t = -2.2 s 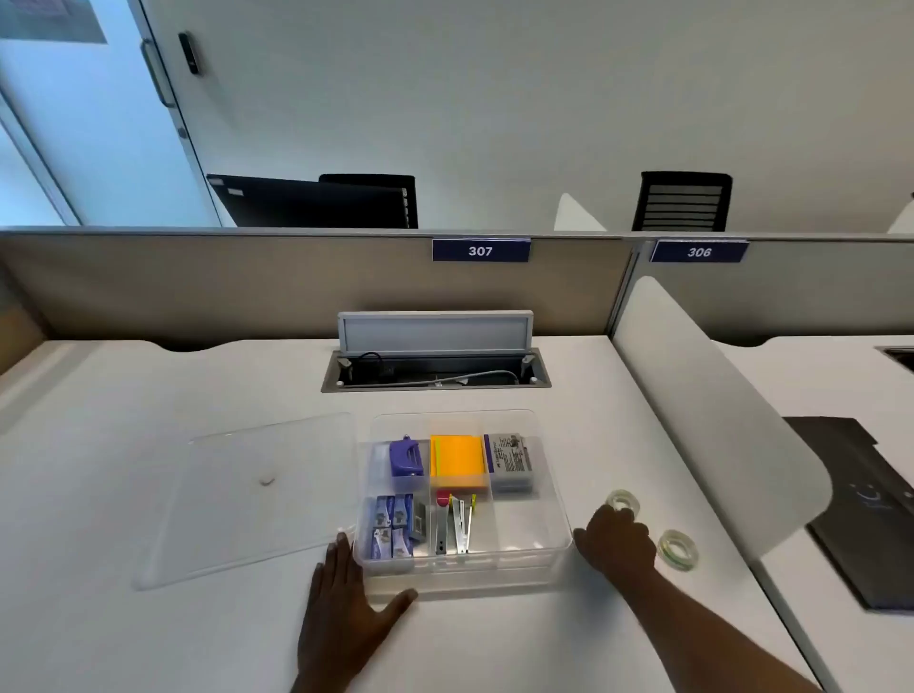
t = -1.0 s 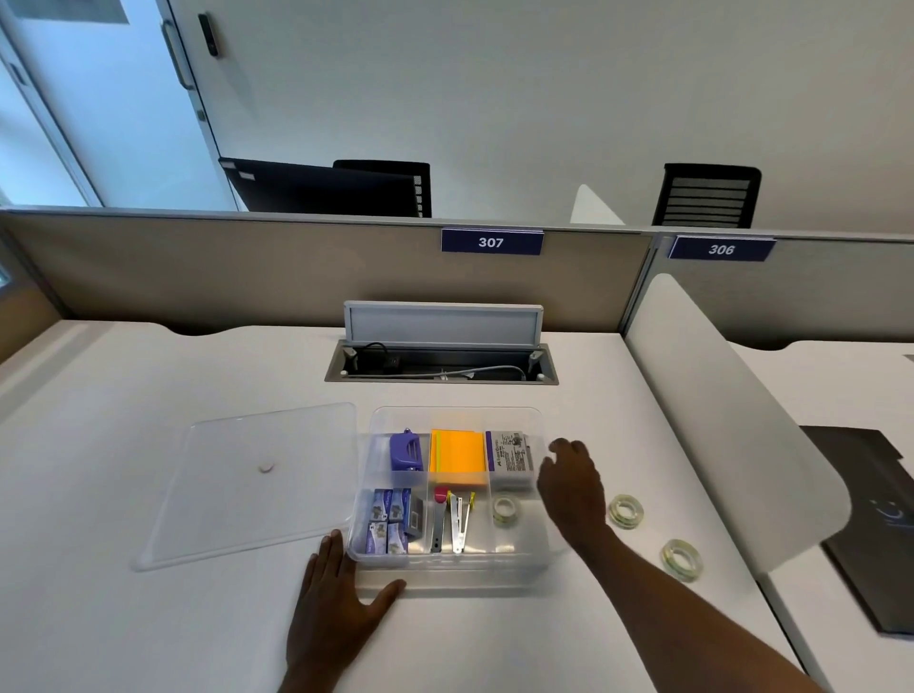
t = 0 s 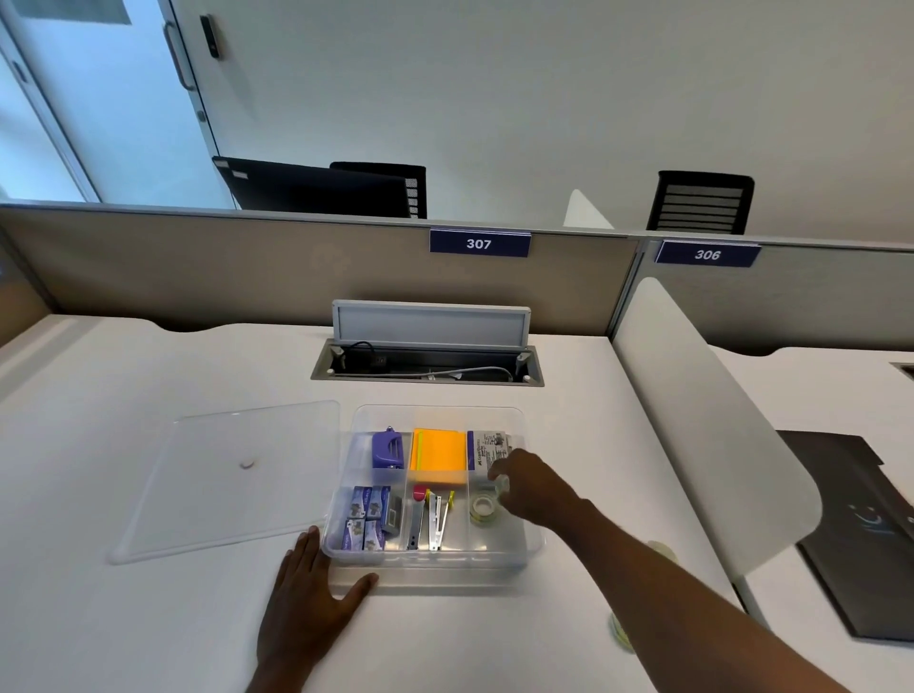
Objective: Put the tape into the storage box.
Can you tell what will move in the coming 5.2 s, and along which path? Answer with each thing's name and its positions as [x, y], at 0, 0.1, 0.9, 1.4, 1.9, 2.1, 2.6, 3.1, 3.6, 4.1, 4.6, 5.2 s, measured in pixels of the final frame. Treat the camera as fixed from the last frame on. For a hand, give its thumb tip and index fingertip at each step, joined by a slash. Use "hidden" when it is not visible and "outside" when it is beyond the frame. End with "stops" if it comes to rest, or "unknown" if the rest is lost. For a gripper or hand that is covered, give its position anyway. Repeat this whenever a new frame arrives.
clear tape roll: [501, 483] [501, 488] [507, 502] [507, 502] [507, 502] [507, 502] [507, 502] [507, 502] [507, 502] hidden hidden hidden
clear tape roll: [658, 554] [658, 554] [561, 515] [503, 491] [484, 538] stops
clear tape roll: [623, 630] [623, 630] [623, 630] [623, 630] [623, 630] [623, 630] [556, 568] [503, 519] [508, 537] hidden hidden hidden
left hand: [372, 574]/[327, 529] [373, 575]/[327, 528] [370, 575]/[329, 532] [373, 574]/[332, 531] [371, 574]/[329, 533] [370, 576]/[331, 536] [362, 574]/[329, 538] [358, 573]/[330, 540] [351, 566]/[328, 538] stops
right hand: [501, 492]/[493, 479] [504, 500]/[493, 479] [626, 535]/[632, 528] [503, 508]/[491, 484] [556, 497]/[577, 478] [581, 555]/[624, 546] [596, 566]/[590, 553] [510, 529]/[497, 506] [526, 488]/[522, 485] [507, 497]/[510, 491] [478, 504]/[483, 491] [481, 512]/[488, 477]

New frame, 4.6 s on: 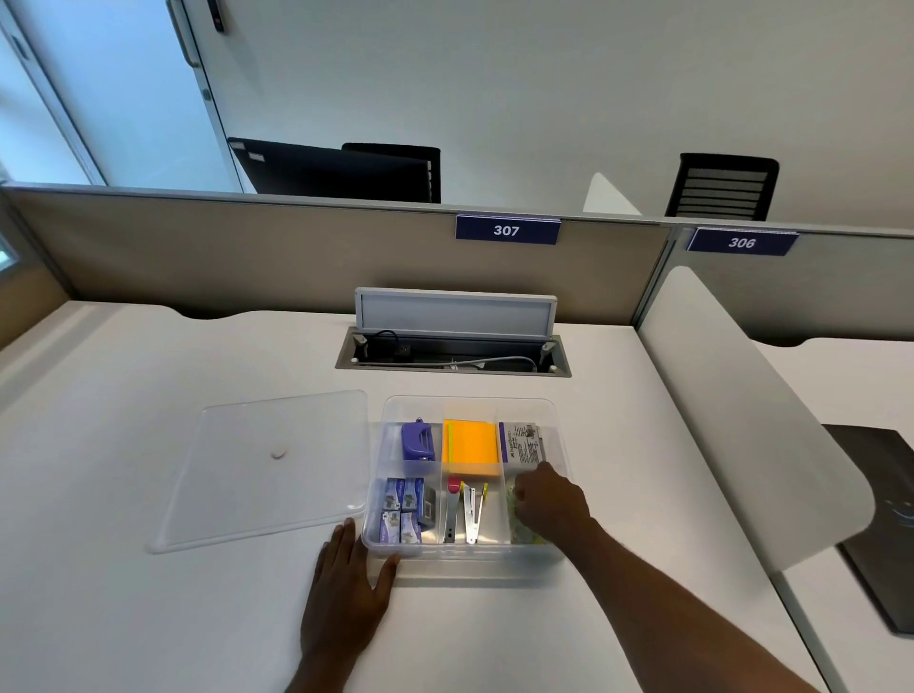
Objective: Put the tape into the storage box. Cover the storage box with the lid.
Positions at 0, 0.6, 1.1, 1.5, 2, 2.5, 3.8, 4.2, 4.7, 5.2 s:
clear plastic lid: [274, 463] [274, 463] [274, 463] [274, 463] [274, 463] [274, 463] [274, 463] [271, 462] [252, 414] [301, 347]
left hand: [392, 554]/[360, 523] [392, 553]/[360, 523] [393, 559]/[361, 523] [391, 557]/[361, 525] [391, 558]/[362, 524] [392, 557]/[362, 525] [221, 515]/[213, 493] [192, 512]/[174, 506] [159, 460]/[148, 471] [145, 368]/[196, 377]
right hand: [515, 498]/[517, 484] [518, 506]/[522, 470] [551, 496]/[549, 485] [542, 507]/[545, 493] [530, 513]/[538, 498] [529, 516]/[541, 500] [318, 456]/[336, 458] [324, 472]/[331, 474] [318, 413]/[337, 413] [411, 338]/[401, 356]

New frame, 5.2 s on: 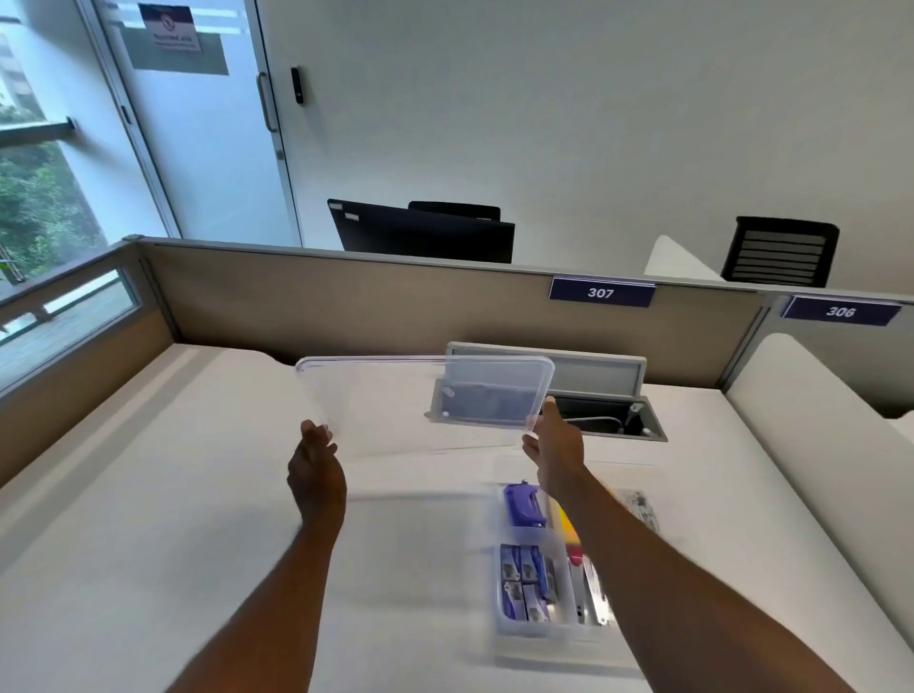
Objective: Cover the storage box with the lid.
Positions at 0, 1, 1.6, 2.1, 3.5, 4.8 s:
clear plastic lid: [426, 404] [590, 511] [592, 530] [591, 535] stops
left hand: [303, 423]/[334, 431] [507, 499]/[503, 500] [525, 516]/[509, 502] [508, 514]/[509, 524] [496, 456]/[497, 482] [495, 466]/[495, 495]
right hand: [540, 401]/[526, 418] [677, 492]/[675, 480] [671, 518]/[678, 498] [671, 518]/[680, 491] [664, 524]/[675, 497] [684, 497]/[683, 497]

